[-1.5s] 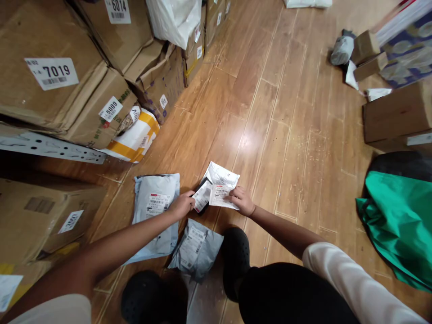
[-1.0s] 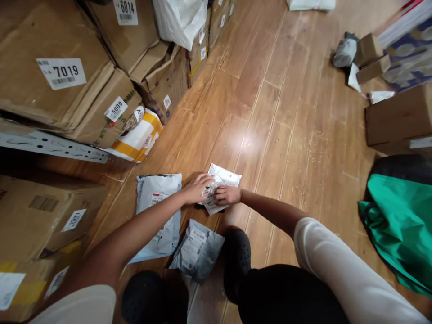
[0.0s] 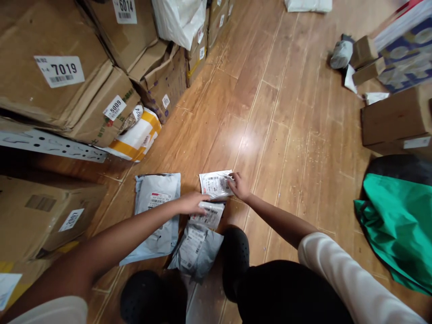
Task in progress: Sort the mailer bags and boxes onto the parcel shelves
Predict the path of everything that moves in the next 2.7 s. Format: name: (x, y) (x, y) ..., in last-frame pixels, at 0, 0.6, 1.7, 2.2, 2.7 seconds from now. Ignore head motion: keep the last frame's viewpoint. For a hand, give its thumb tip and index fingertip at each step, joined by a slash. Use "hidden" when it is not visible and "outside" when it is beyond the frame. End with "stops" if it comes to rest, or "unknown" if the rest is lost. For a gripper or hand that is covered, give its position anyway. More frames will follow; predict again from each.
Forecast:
small black mailer with white label: (216, 190) (217, 184) (196, 259) hidden hidden
small flat white mailer: (209, 214) (216, 184) (196, 269) (194, 270) hidden
left hand: (206, 213)/(210, 204) (212, 190)/(202, 180) (193, 270)/(181, 242) (200, 262)/(193, 237) unknown

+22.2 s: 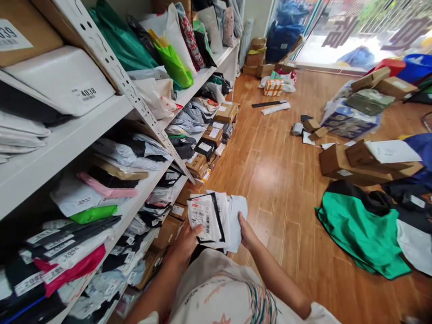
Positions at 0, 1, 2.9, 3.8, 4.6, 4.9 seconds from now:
small black mailer with white label: (216, 219) (245, 195) hidden hidden hidden hidden
small flat white mailer: (201, 219) (241, 206) hidden hidden hidden hidden
large pale blue mailer bag: (231, 221) (229, 198) (197, 203) (178, 175) (171, 178) (171, 176)
right hand: (238, 213)/(229, 212) (237, 215)/(238, 201) (198, 206)/(200, 203) (181, 179)/(182, 174) (176, 182)/(174, 176) (176, 179)/(175, 175)

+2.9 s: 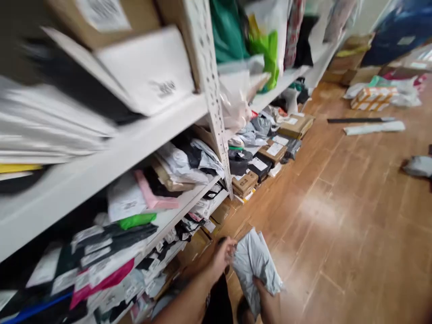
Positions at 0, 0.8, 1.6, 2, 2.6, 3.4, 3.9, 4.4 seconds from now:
large pale blue mailer bag: (256, 265) (222, 190) (213, 189) (214, 187) (209, 192) (204, 198) stops
right hand: (258, 274)/(259, 265) (225, 196)/(227, 190) (217, 195)/(216, 188) (218, 193)/(218, 187) (215, 197)/(214, 192) (209, 210)/(207, 197) (209, 211)/(207, 198) (208, 205)/(209, 197)

